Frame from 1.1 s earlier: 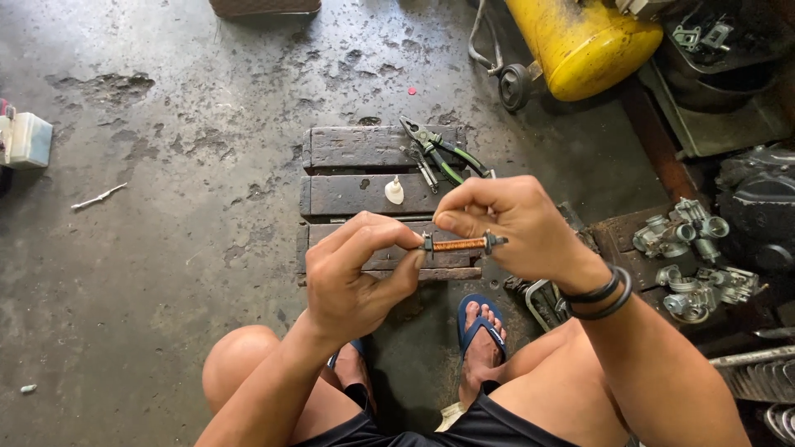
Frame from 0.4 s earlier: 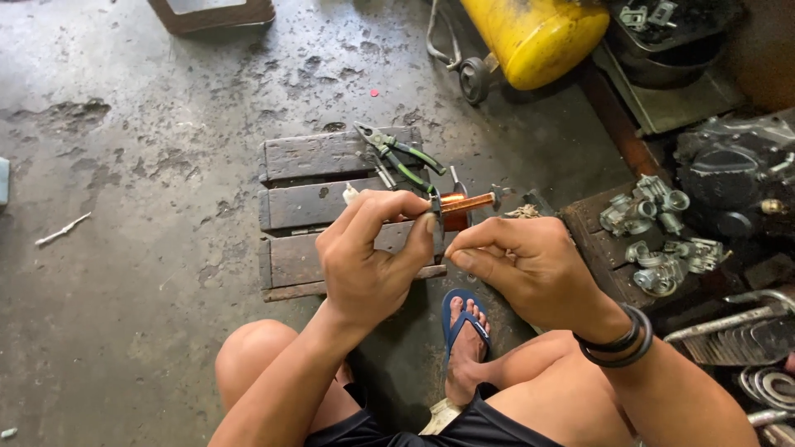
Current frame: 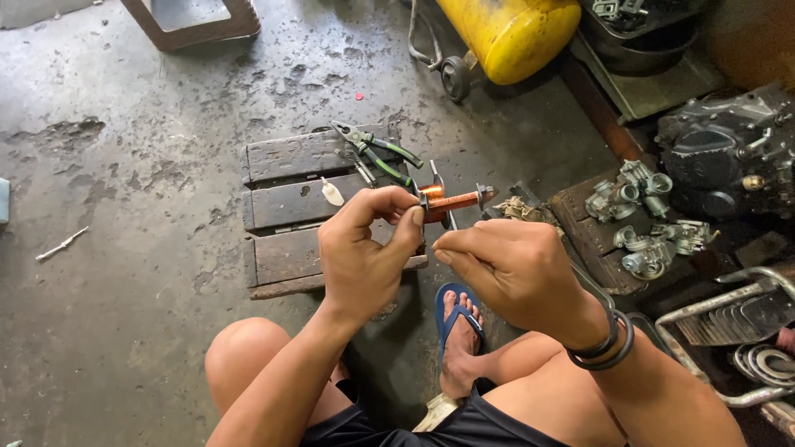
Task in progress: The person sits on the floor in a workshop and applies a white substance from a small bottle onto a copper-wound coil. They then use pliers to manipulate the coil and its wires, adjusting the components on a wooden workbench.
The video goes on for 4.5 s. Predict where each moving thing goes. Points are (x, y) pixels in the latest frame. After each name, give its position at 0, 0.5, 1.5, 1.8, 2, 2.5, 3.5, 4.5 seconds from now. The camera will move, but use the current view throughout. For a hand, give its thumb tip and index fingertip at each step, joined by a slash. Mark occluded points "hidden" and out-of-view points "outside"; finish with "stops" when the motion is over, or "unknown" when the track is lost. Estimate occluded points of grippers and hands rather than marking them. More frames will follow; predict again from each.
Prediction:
small copper-wound coil: (455, 202) (468, 233) (449, 223) (442, 218) (448, 228) (455, 254) (517, 270) (474, 328)
left hand: (415, 206)/(413, 200) (427, 232)/(425, 226) (413, 223)/(406, 223) (411, 220)/(404, 219) (420, 230)/(414, 226) (432, 252)/(427, 251) (478, 260)/(474, 258) (448, 329)/(448, 328)
right hand: (446, 244)/(434, 248) (456, 232)/(445, 237) (426, 257)/(414, 258) (438, 264)/(430, 269) (448, 254)/(442, 260) (453, 233)/(446, 239) (491, 263)/(480, 260) (467, 341)/(456, 346)

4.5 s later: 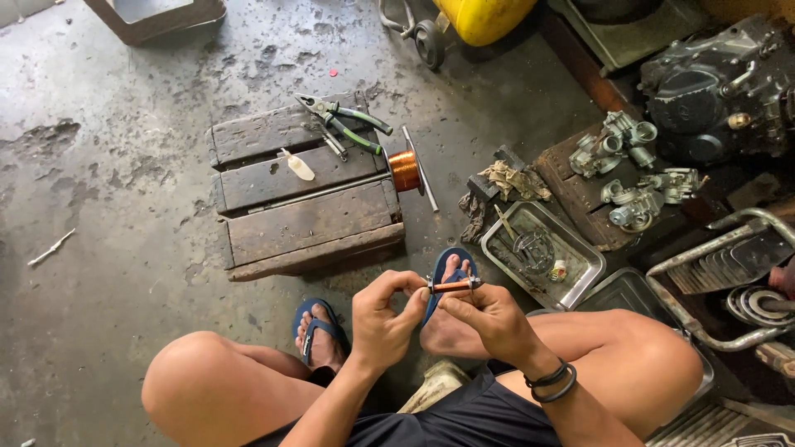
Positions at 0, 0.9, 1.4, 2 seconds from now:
small copper-wound coil: (452, 287) (398, 315) (377, 307) (401, 329)
left hand: (424, 289)/(423, 287) (357, 323)/(355, 325) (342, 320)/(338, 319) (377, 341)/(373, 337)
right hand: (447, 301)/(437, 307) (382, 332)/(391, 337) (364, 369)/(378, 362) (393, 362)/(400, 334)

